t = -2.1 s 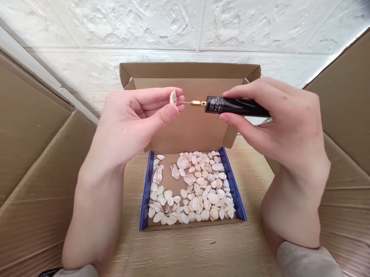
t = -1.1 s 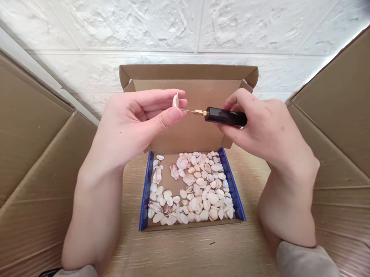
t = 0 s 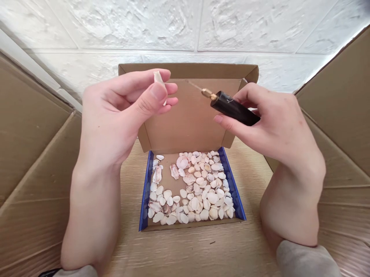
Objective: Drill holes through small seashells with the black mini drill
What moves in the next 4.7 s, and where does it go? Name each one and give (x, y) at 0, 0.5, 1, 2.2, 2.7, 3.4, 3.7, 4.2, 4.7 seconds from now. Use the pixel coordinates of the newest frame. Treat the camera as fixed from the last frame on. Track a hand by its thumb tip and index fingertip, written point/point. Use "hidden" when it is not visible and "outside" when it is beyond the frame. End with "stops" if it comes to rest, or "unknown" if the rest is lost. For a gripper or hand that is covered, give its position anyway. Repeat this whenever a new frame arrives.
black mini drill: (232, 109) (227, 115) (229, 114) (232, 111) (229, 113) (248, 67) (253, 52) (251, 52) (255, 64)
small white seashell: (160, 83) (174, 96) (175, 98) (172, 99) (171, 95) (151, 77) (175, 114) hidden hidden
left hand: (173, 91)/(178, 88) (185, 107)/(185, 93) (184, 111)/(188, 93) (180, 111)/(185, 94) (179, 107)/(182, 90) (158, 88)/(164, 76) (182, 115)/(188, 112) unknown
right hand: (219, 120)/(228, 114) (218, 129)/(222, 114) (227, 121)/(227, 119) (224, 124)/(222, 104) (220, 132)/(219, 104) (250, 86)/(251, 68) (256, 78)/(258, 52) (253, 84)/(255, 49) (258, 89)/(265, 46)

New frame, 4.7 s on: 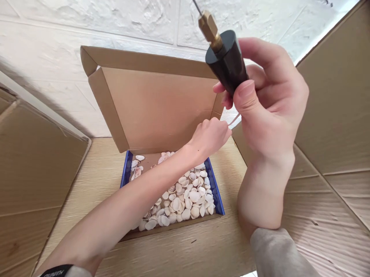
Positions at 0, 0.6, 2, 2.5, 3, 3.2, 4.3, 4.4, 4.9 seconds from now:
black mini drill: (228, 65) (261, 51) (238, 87) (219, 105) (226, 103) (223, 102) (212, 109) (215, 105) (217, 109)
small white seashell: hidden hidden (127, 94) (154, 104) (167, 98) (159, 95) (136, 93) stops
right hand: (232, 90)/(237, 48) (260, 74)/(252, 53) (240, 96)/(234, 81) (219, 112)/(209, 99) (226, 110)/(215, 95) (225, 112)/(215, 93) (213, 120)/(200, 97) (213, 120)/(204, 93) (213, 121)/(219, 103)

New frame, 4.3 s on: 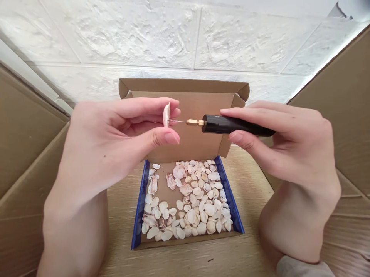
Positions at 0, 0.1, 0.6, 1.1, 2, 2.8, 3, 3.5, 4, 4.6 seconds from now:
black mini drill: (232, 125) (235, 123) (237, 126) (239, 131) (241, 120) (240, 133) (239, 126) (243, 126) stops
left hand: (179, 131)/(184, 111) (180, 131)/(183, 111) (180, 131)/(183, 117) (178, 139)/(186, 116) (177, 137)/(182, 112) (174, 136)/(182, 112) (174, 138)/(182, 113) (178, 140)/(186, 112) stops
right hand: (233, 136)/(221, 116) (233, 135)/(225, 113) (232, 136)/(239, 120) (230, 134)/(235, 129) (242, 132)/(255, 112) (243, 130)/(245, 106) (237, 133)/(246, 103) (247, 140)/(247, 117) (245, 139)/(254, 109) (245, 140)/(255, 115)

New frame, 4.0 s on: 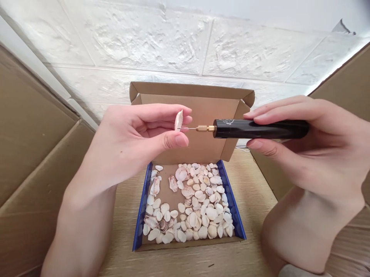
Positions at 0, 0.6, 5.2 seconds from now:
right hand: (251, 143)/(262, 115) (251, 144)/(264, 120) (250, 141)/(257, 109)

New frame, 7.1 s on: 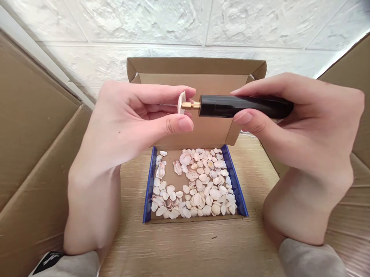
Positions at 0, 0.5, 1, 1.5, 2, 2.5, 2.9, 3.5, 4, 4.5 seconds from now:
black mini drill: (238, 106) (242, 99) (258, 93) (260, 96) (260, 101) (263, 101) (260, 108) (262, 101) (257, 108) (254, 110)
small white seashell: (182, 102) (177, 90) (166, 78) (171, 88) (169, 86) (169, 87) (169, 87) (172, 90) (171, 91) (168, 92)
left hand: (193, 133)/(194, 90) (189, 113)/(192, 94) (184, 104)/(184, 67) (186, 122)/(185, 80) (184, 119)/(183, 77) (183, 121)/(183, 76) (185, 119)/(187, 82) (187, 125)/(189, 87) (189, 122)/(190, 86) (202, 111)/(179, 7)
right hand: (239, 115)/(232, 97) (244, 110)/(239, 81) (260, 104)/(258, 79) (258, 105)/(256, 80) (249, 118)/(256, 83) (250, 114)/(254, 85) (248, 118)/(252, 93) (253, 117)/(259, 85) (248, 115)/(244, 97) (249, 111)/(243, 93)

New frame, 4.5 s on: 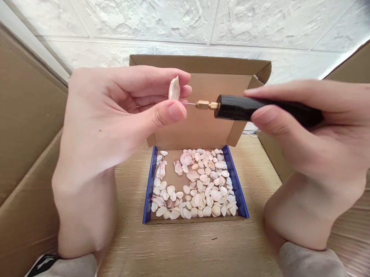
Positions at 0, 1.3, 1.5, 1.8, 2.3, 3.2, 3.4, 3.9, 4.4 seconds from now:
black mini drill: (260, 109) (261, 115) (261, 116) (264, 112) (264, 118) (267, 107) (262, 122) (268, 106) (268, 108)
small white seashell: (174, 88) (177, 98) (176, 97) (177, 98) (178, 98) (179, 98) (179, 99) (178, 95) (177, 94)
right hand: (255, 111)/(250, 91) (252, 127)/(252, 104) (248, 127)/(246, 110) (251, 123)/(252, 102) (252, 118)/(252, 109) (246, 131)/(263, 98) (246, 123)/(250, 103) (255, 115)/(263, 92) (256, 112)/(259, 93)

